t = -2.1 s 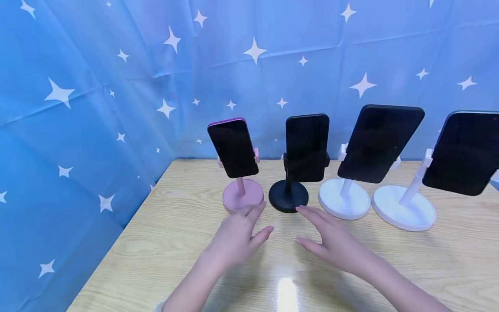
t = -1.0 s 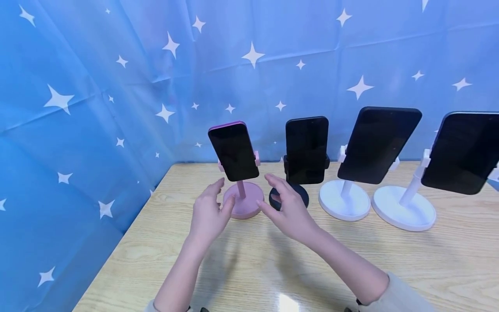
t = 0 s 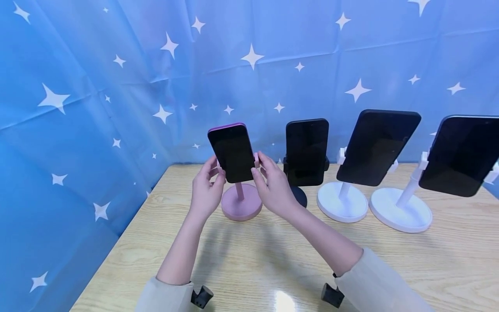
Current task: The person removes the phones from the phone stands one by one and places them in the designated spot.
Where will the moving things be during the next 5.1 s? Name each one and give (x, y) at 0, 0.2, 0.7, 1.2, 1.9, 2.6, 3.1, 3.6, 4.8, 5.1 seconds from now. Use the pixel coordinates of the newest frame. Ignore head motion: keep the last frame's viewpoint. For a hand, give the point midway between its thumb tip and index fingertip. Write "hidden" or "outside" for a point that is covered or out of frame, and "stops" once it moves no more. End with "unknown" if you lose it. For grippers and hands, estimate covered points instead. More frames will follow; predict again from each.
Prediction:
pink-edged smartphone: (232, 153) (232, 153) (232, 154) (232, 154) (231, 160) (234, 166) (244, 173) (257, 184) (361, 211) (368, 216)
pink phone stand: (240, 193) (240, 193) (240, 193) (240, 194) (242, 196) (243, 202) (251, 212) (262, 225) (333, 251) (335, 253)
left hand: (227, 162) (229, 162) (231, 165) (231, 167) (231, 168) (232, 174) (240, 184) (253, 198) (338, 221) (344, 226)
right hand: (261, 161) (262, 159) (260, 157) (260, 159) (258, 167) (261, 173) (270, 180) (289, 193) (396, 229) (405, 236)

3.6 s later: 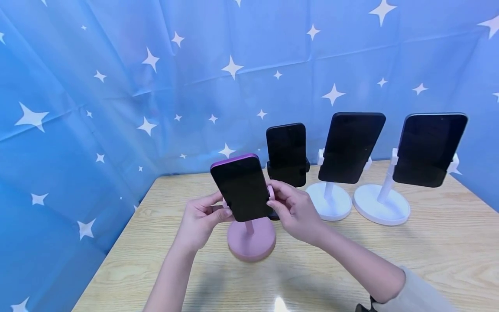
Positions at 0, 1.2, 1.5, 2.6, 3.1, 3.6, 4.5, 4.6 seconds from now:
pink-edged smartphone: (242, 188) (338, 206) (345, 210) (349, 218) (348, 217) (344, 217) (344, 212) (344, 212)
pink phone stand: (249, 228) (317, 246) (319, 249) (319, 250) (318, 249) (315, 250) stops
left hand: (239, 202) (320, 217) (325, 222) (327, 228) (325, 214) (338, 213) (339, 219) (339, 220)
right hand: (273, 195) (370, 220) (378, 226) (378, 231) (381, 222) unknown

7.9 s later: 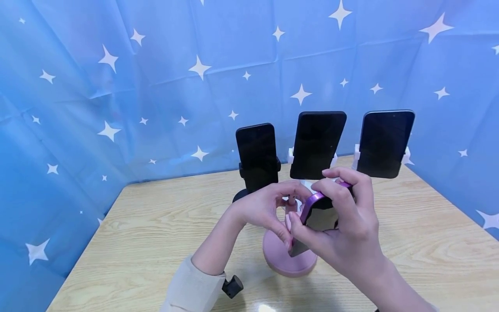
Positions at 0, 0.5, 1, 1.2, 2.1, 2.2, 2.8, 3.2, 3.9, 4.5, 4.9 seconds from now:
pink-edged smartphone: (319, 218) (331, 222) (344, 227) (359, 229) (356, 242) (355, 244) (346, 264) (345, 266) (341, 269) stops
pink phone stand: (287, 243) (291, 240) (294, 238) (295, 239) (243, 233) (238, 230) (206, 209) (206, 202) (207, 196) stops
left hand: (308, 225) (311, 218) (309, 217) (308, 218) (242, 212) (234, 209) (206, 185) (206, 179) (207, 170) stops

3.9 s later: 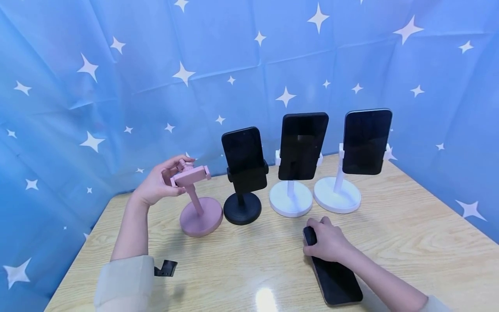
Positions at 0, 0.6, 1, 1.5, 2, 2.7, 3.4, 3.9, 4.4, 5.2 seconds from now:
left hand: (196, 176) (192, 176) (192, 175) (191, 174) (192, 174) (191, 173) (191, 171) (186, 189) (221, 216) (238, 190)
right hand: (313, 240) (313, 241) (313, 241) (313, 241) (313, 241) (311, 242) (310, 242) (310, 242) (299, 229) (273, 187)

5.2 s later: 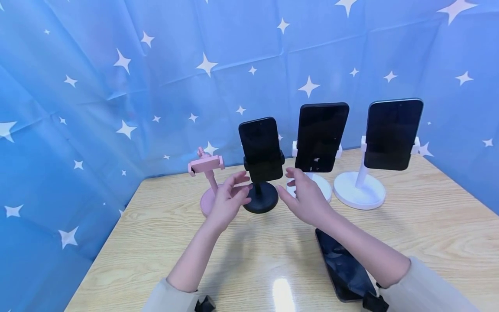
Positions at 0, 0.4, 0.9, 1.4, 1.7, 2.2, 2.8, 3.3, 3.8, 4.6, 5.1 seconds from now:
small black smartphone: (261, 150) (261, 150) (260, 149) (260, 150) (260, 151) (259, 157) (262, 165) (273, 181) (287, 198) stops
black phone stand: (258, 189) (258, 189) (258, 189) (258, 189) (257, 189) (258, 193) (263, 205) (271, 227) (278, 242) stops
left hand: (254, 181) (253, 164) (257, 159) (257, 160) (257, 160) (255, 165) (256, 174) (265, 192) (276, 209) (278, 213) (273, 211)
right hand: (288, 179) (285, 163) (285, 154) (286, 153) (285, 154) (286, 163) (290, 171) (303, 189) (315, 208) (318, 213) (319, 213)

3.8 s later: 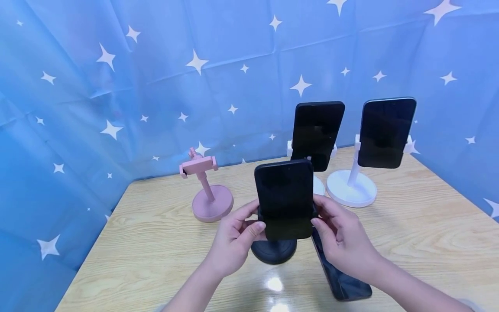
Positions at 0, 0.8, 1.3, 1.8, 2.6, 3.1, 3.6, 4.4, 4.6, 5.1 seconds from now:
left hand: (274, 210) (275, 215) (270, 213) (284, 213) (278, 216) (276, 220) (275, 222) (281, 221) stops
right hand: (313, 208) (316, 213) (317, 213) (303, 201) (263, 181) (267, 179) (267, 180) (268, 184) stops

